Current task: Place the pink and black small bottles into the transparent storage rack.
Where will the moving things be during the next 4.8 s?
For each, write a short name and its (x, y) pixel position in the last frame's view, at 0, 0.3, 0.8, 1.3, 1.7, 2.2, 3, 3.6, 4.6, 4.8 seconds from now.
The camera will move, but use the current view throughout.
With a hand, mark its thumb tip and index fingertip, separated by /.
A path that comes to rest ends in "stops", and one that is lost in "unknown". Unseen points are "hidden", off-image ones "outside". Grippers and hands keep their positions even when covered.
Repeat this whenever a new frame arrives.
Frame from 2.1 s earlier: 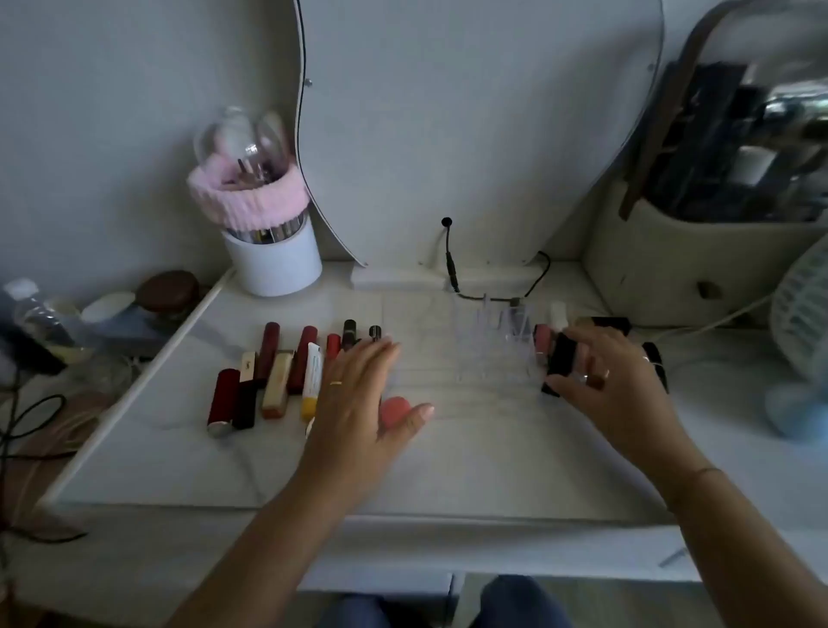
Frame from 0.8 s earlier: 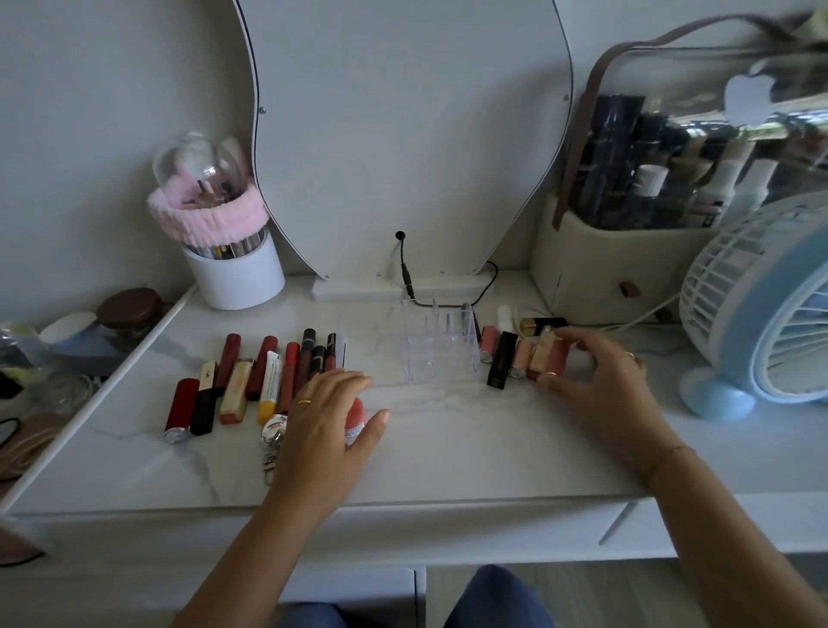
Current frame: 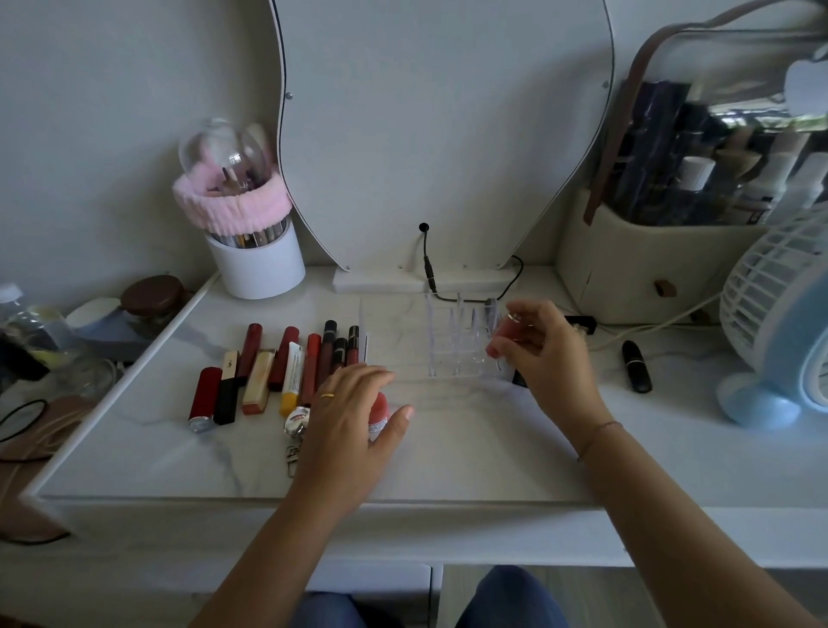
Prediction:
small pink bottle with white end: (513, 338) (513, 338) (513, 338) (513, 338) (515, 333) (528, 300) (470, 344) stops
small peach bottle with white end: (548, 358) (548, 358) (548, 358) (548, 358) (548, 358) (548, 358) (548, 358) (548, 358) (489, 305) (457, 321)
right hand: (499, 340)/(505, 310) (491, 334)/(497, 314) (493, 332)/(495, 309) (505, 345)/(507, 312) (503, 342)/(507, 313) (515, 305)/(523, 270) (467, 334)/(462, 307) (530, 323)/(532, 295) (482, 301)/(476, 284) (465, 308)/(452, 299)

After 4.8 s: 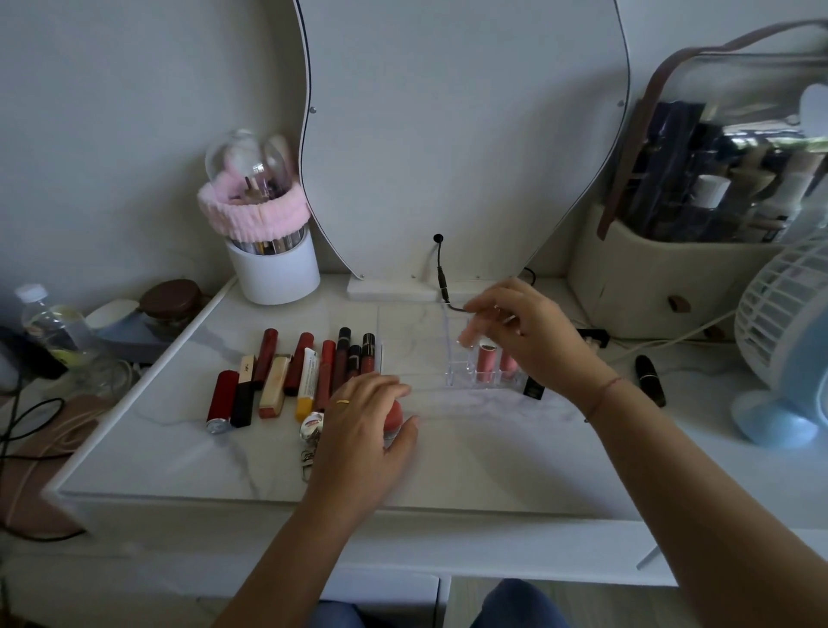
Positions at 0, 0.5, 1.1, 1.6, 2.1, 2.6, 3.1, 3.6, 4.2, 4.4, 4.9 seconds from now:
small peach bottle with white end: (472, 331) (461, 356) stops
black rectangular lipstick: (534, 385) (534, 385) (534, 385) (534, 385) (549, 367) (519, 333) (467, 266) (470, 277) (455, 314) stops
left hand: (414, 416)/(408, 389) (413, 416)/(409, 389) (412, 418)/(407, 388) (411, 417)/(407, 390) (414, 410)/(412, 384) (522, 301)/(523, 300) (469, 250)/(467, 233) (472, 262)/(468, 243) (462, 306)/(461, 285) (465, 301)/(461, 283) (448, 298)/(447, 286)
right hand: (480, 319)/(468, 309) (456, 345)/(452, 322) (482, 328)/(480, 306) (534, 384)/(547, 338) (521, 393)/(539, 330) (481, 388)/(513, 274) (506, 375)/(526, 328) (505, 371)/(513, 342) (504, 369)/(513, 340) (504, 369)/(513, 340) (547, 293)/(549, 277)

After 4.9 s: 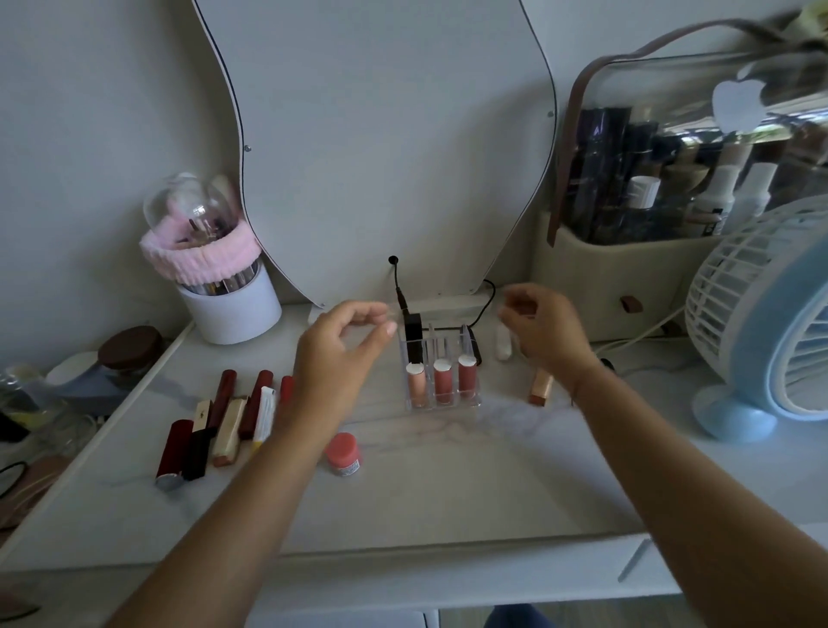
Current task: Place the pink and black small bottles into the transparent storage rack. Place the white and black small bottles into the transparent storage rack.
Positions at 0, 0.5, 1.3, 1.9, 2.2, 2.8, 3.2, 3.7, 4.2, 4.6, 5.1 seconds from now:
black bullet-shaped lipstick: (472, 347) (472, 347) (480, 359) (494, 366) (488, 313) (425, 305) (420, 328) stops
beige rectangular lip tint: (541, 385) (541, 385) (541, 385) (541, 385) (541, 385) (541, 385) (541, 385) (541, 385) (540, 382) (540, 368) (451, 290)
left hand: (391, 326)/(389, 313) (445, 430)/(446, 414) (467, 458)/(467, 437) (467, 457)/(468, 438) (432, 418)/(434, 396) (382, 411)/(379, 390) (376, 413)/(379, 389) stops
right hand: (499, 307)/(501, 290) (468, 332)/(454, 325) (487, 343)/(461, 340) (467, 345)/(465, 340) (483, 286)/(478, 271) (429, 285)/(425, 269) (421, 315)/(416, 302) (482, 276)/(480, 259) (527, 367)/(555, 379) (534, 346)/(543, 354) (456, 294)/(456, 279)

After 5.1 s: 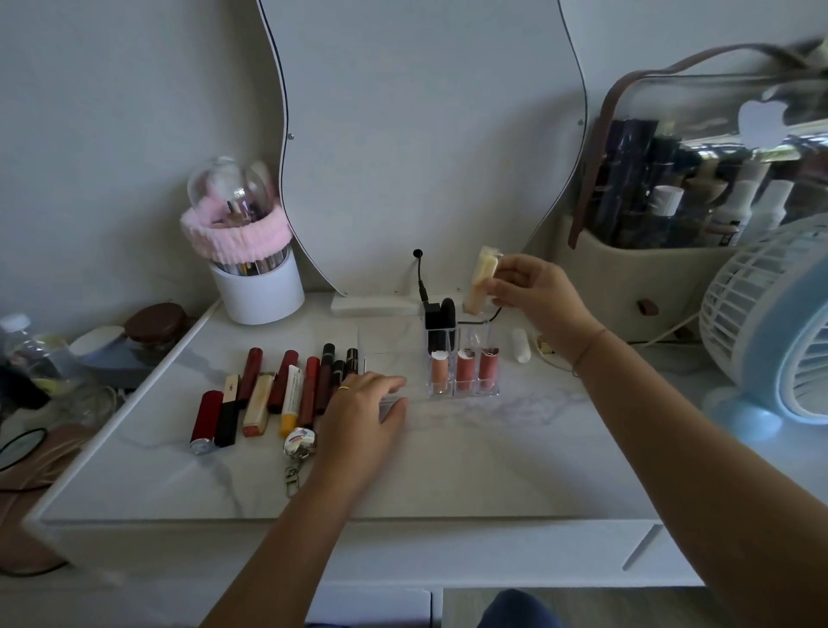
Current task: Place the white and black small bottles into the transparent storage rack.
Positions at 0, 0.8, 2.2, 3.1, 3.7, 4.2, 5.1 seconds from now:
beige rectangular lip tint: (481, 281) (476, 323) stops
white lip balm tube: (520, 344) (520, 344) (498, 296) (440, 340) stops
black and gold lipstick: (546, 344) (546, 344) (546, 344) (546, 344) (556, 339) (497, 309) (463, 335)
right hand: (484, 286)/(484, 272) (473, 315)/(474, 312) (498, 271)/(496, 268) (437, 325)/(438, 317) (548, 351)/(539, 344) (502, 290)/(500, 271) (565, 329)/(572, 318)

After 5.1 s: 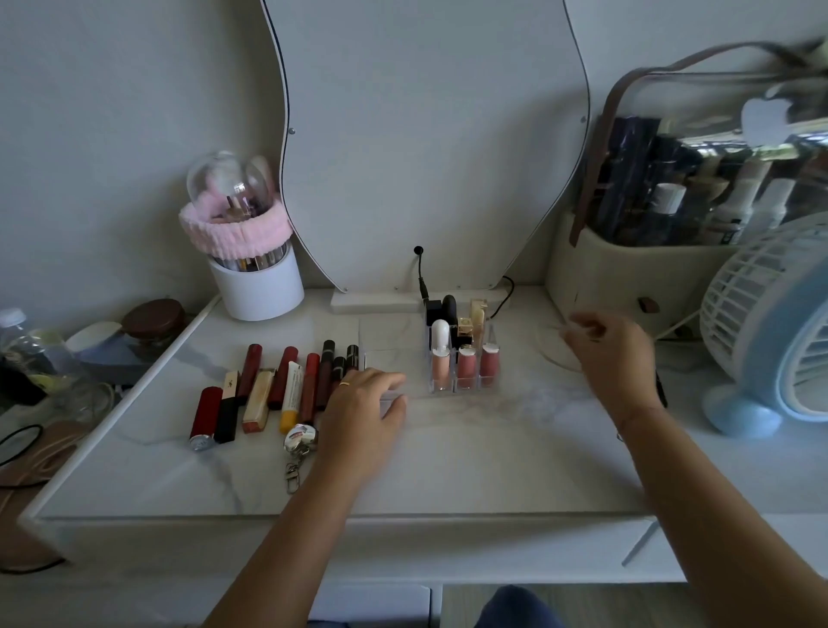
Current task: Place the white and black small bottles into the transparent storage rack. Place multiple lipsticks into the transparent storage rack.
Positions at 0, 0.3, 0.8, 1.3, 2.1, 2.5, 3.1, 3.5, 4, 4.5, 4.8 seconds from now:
black bullet-shaped lipstick with silver band: (660, 390) (646, 367) (571, 357) (483, 322) (480, 328) stops
slim dark red lipstick tube: (248, 372) (248, 372) (248, 372) (248, 372) (248, 372) (247, 376) (298, 299) (376, 320) (373, 327) stops
left hand: (399, 392)/(403, 372) (399, 393)/(401, 373) (399, 393)/(402, 372) (398, 393)/(404, 370) (233, 355)/(219, 352) (263, 347)/(248, 352) (296, 260)/(301, 248) (379, 297)/(381, 278) (376, 304)/(380, 288) (369, 310)/(372, 290) (367, 307)/(372, 285)
right hand: (565, 326)/(573, 315) (624, 369)/(639, 350) (567, 332)/(570, 310) (483, 302)/(484, 285) (512, 309)/(494, 318) (510, 314)/(495, 326) (503, 322)/(489, 343) (494, 327)/(480, 331) stops

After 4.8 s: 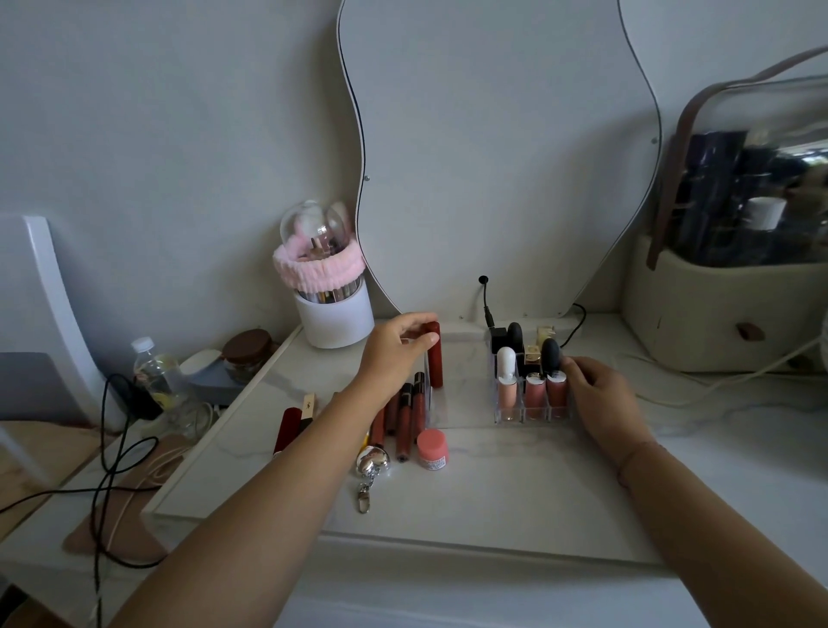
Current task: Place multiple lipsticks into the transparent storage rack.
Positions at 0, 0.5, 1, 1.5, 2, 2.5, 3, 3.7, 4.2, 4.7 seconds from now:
mauve lip gloss with black cap: (391, 413) (391, 413) (391, 413) (392, 405) (414, 299) (476, 341) (482, 345) stops
left hand: (434, 335)/(439, 314) (439, 338)/(432, 314) (385, 360)/(381, 361) (412, 371)/(409, 365) (401, 250)/(402, 237) (482, 307)/(486, 296) (486, 313)/(489, 299) (480, 309)/(478, 295) (419, 302)/(423, 291) (372, 368)/(372, 367)
right hand: (562, 354)/(547, 364) (562, 353)/(547, 365) (562, 356)/(546, 365) (561, 355)/(547, 367) (561, 355)/(548, 365) (562, 356)/(548, 366) (562, 356)/(547, 366) (562, 355)/(548, 367) (540, 359)/(545, 340) (541, 361)/(545, 341)

